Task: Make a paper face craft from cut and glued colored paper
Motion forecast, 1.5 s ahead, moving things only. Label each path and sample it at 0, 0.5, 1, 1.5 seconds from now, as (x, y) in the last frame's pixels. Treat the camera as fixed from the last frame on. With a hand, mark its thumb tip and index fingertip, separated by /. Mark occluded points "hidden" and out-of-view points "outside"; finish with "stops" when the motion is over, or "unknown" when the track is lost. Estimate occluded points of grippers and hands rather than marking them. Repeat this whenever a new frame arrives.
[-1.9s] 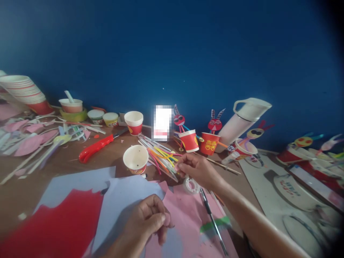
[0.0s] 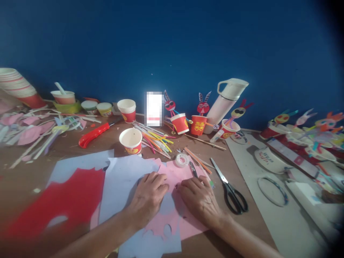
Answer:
left hand: (163, 187)/(169, 192) (163, 195)/(170, 196) (163, 208)/(168, 202) (152, 190)/(157, 190)
right hand: (182, 188)/(178, 190) (185, 194)/(180, 193) (185, 193)/(180, 194) (189, 191)/(184, 193)

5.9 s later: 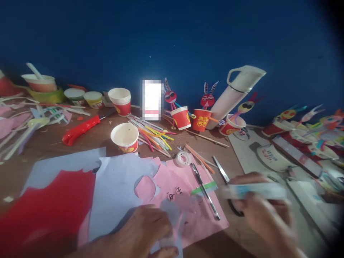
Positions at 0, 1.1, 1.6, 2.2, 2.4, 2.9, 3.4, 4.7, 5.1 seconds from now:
white glue stick: (255, 191) (189, 191) (198, 194) (185, 204) (183, 204) (182, 204) (182, 201) (193, 192) (187, 192)
left hand: (171, 242)/(166, 244) (184, 221)/(177, 214) (175, 207)/(177, 208) (184, 197)/(182, 195) (186, 202)/(183, 199) (184, 200)/(183, 199) (181, 197)/(182, 196) (180, 222)/(186, 229) (179, 216)/(181, 219)
right hand: (243, 189)/(225, 184) (186, 193)/(183, 189) (192, 200)/(192, 190) (195, 218)/(192, 216) (197, 208)/(192, 238) (195, 196)/(199, 233) (193, 211)/(190, 227) (195, 192)/(191, 187) (187, 194)/(184, 190)

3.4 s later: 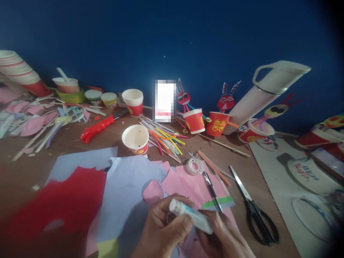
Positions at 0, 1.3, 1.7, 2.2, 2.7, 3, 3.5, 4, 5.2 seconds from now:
white glue stick: (191, 216) (205, 207) (198, 206) (198, 206) (198, 203) (199, 208) (197, 202) (199, 207) (206, 209)
left hand: (191, 215)/(192, 211) (188, 239)/(194, 247) (188, 231)/(189, 233) (189, 227)/(193, 220) (187, 234)/(193, 226) (186, 235)/(192, 225) (181, 237)/(192, 227) unknown
right hand: (204, 232)/(200, 248) (207, 208)/(203, 201) (198, 207)/(194, 202) (194, 206)/(190, 201) (195, 204)/(190, 199) (196, 208)/(192, 202) (192, 203)/(191, 199) (193, 207)/(192, 201) (202, 209)/(199, 204)

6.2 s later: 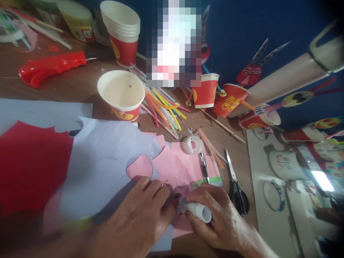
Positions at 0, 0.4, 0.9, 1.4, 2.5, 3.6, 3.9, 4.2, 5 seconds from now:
white glue stick: (196, 209) (208, 204) (212, 200) (184, 203) (175, 194) (176, 197) (176, 197) (175, 195) (206, 207)
small pink paper cutout with a black circle drawing: (164, 184) (164, 184) (164, 184) (164, 184) (164, 184) (164, 184) (164, 184) (164, 184) (177, 198)
left hand: (169, 210)/(173, 203) (169, 214)/(172, 205) (169, 217)/(168, 218) (154, 214)/(156, 204) (152, 218)/(153, 206) unknown
right hand: (195, 208)/(187, 203) (205, 205)/(199, 198) (207, 202)/(204, 194) (181, 205)/(175, 196) (170, 198)/(166, 189) (167, 199)/(166, 190) (167, 200)/(167, 192) (167, 201)/(166, 189) (200, 210)/(199, 199)

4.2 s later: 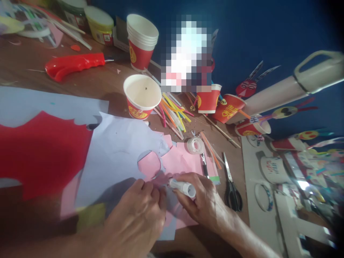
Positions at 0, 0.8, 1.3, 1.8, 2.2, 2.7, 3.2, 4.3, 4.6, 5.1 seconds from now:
white glue stick: (182, 187) (215, 197) (219, 203) (228, 183) (229, 186) (224, 188) (219, 195) (202, 197) (204, 201) (206, 204)
small pink paper cutout with a black circle drawing: (170, 181) (184, 191) (183, 191) (179, 183) (171, 181) (172, 181) hidden hidden hidden hidden
left hand: (157, 209)/(156, 206) (168, 183)/(173, 191) (172, 190)/(185, 196) (172, 186)/(177, 191) (168, 181)/(168, 190) (173, 181)/(177, 181) (179, 187)/(180, 184) (203, 200)/(184, 191) (207, 206)/(187, 193) (211, 209)/(187, 195)
right hand: (176, 192)/(174, 182) (206, 199)/(205, 189) (211, 206)/(203, 198) (231, 186)/(214, 178) (231, 188)/(214, 180) (221, 187)/(213, 179) (211, 199)/(207, 186) (195, 209)/(195, 197) (208, 201)/(191, 220) (214, 199)/(193, 225)

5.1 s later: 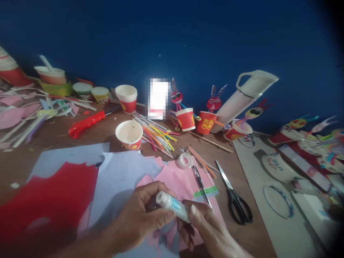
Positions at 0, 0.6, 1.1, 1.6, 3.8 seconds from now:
white glue stick: (174, 206) (175, 207) (177, 205) (180, 202) (195, 133)
left hand: (178, 210)/(170, 205) (178, 209)/(170, 205) (179, 209)/(172, 205) (162, 179)/(169, 176) unknown
right hand: (190, 204)/(183, 236) (190, 205)/(183, 233) (184, 214)/(180, 211) (188, 213)/(184, 201) (201, 145)/(201, 141)

